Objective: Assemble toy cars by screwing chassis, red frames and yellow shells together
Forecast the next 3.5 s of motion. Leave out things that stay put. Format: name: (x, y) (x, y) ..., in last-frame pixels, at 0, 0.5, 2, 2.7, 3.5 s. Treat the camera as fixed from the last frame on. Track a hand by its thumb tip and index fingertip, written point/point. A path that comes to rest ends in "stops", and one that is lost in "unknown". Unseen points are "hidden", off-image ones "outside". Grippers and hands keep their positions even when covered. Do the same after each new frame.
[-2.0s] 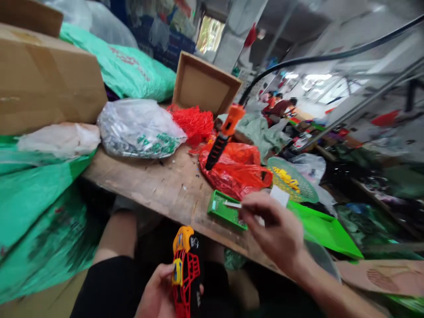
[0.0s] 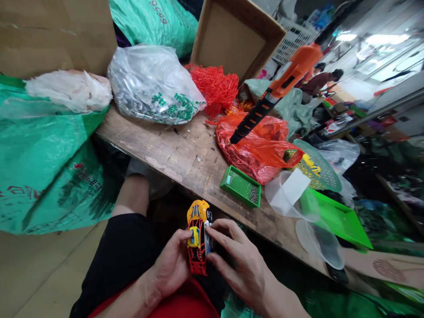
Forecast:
yellow, red and black toy car: (198, 237) (199, 237) (201, 245) (199, 238) (198, 238)
small silver car trim piece: (207, 238) (209, 239) (208, 250) (202, 247) (201, 245)
left hand: (195, 232)/(205, 229) (196, 233)/(205, 226) (197, 238)/(210, 244) (201, 240)/(207, 225) (204, 247)/(204, 224)
right hand: (215, 254)/(204, 230) (213, 253)/(205, 230) (203, 247)/(206, 232) (202, 239)/(205, 236) (201, 240)/(200, 239)

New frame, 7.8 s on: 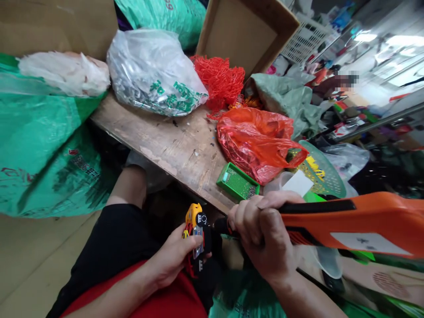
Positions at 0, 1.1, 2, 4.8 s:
orange and black electric screwdriver: (325, 224) (293, 226) (279, 228) (292, 147)
left hand: (206, 235)/(204, 229) (208, 239)/(204, 230) (207, 244)/(201, 235) unknown
right hand: (263, 206)/(267, 211) (238, 212)/(242, 219) (231, 214)/(236, 224) (271, 134)/(273, 142)

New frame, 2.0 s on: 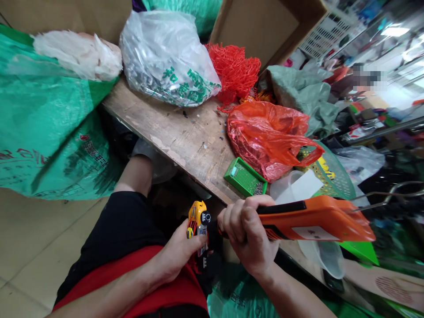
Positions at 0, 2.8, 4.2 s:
orange and black electric screwdriver: (295, 221) (307, 144) (312, 230)
small silver car trim piece: (202, 238) hidden (203, 230)
right hand: (245, 205)/(248, 215) (290, 127)/(289, 136) (255, 213)/(255, 226)

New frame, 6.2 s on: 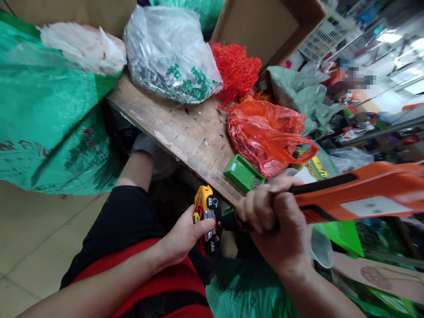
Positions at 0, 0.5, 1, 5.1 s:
yellow, red and black toy car: (207, 221) (197, 210) (190, 193) hidden
orange and black electric screwdriver: (328, 200) (331, 93) outside outside
left hand: (218, 219)/(212, 215) (208, 218)/(199, 208) (197, 210)/(184, 189) unknown
right hand: (277, 189)/(274, 194) (263, 141)/(285, 122) (193, 180)/(190, 170) (183, 99)/(183, 88)

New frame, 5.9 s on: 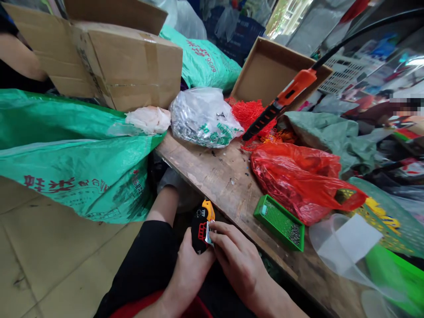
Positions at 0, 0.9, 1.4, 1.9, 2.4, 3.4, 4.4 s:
yellow, red and black toy car: (202, 227) (206, 236) (210, 237) (211, 236) (210, 233) (208, 232) (209, 235)
small silver car trim piece: (209, 233) (214, 237) (216, 230) (217, 228) (218, 239) (215, 235) (213, 238)
left hand: (218, 243)/(208, 234) (218, 255)/(210, 239) (220, 250)/(212, 242) (217, 250)/(210, 239) (213, 249)/(209, 241) (212, 247)/(207, 239) (215, 247)/(209, 243)
right hand: (213, 246)/(203, 238) (219, 251)/(211, 240) (223, 240)/(216, 228) (224, 237)/(218, 227) (219, 242)/(217, 240) (218, 233)/(213, 234) (213, 233)/(214, 240)

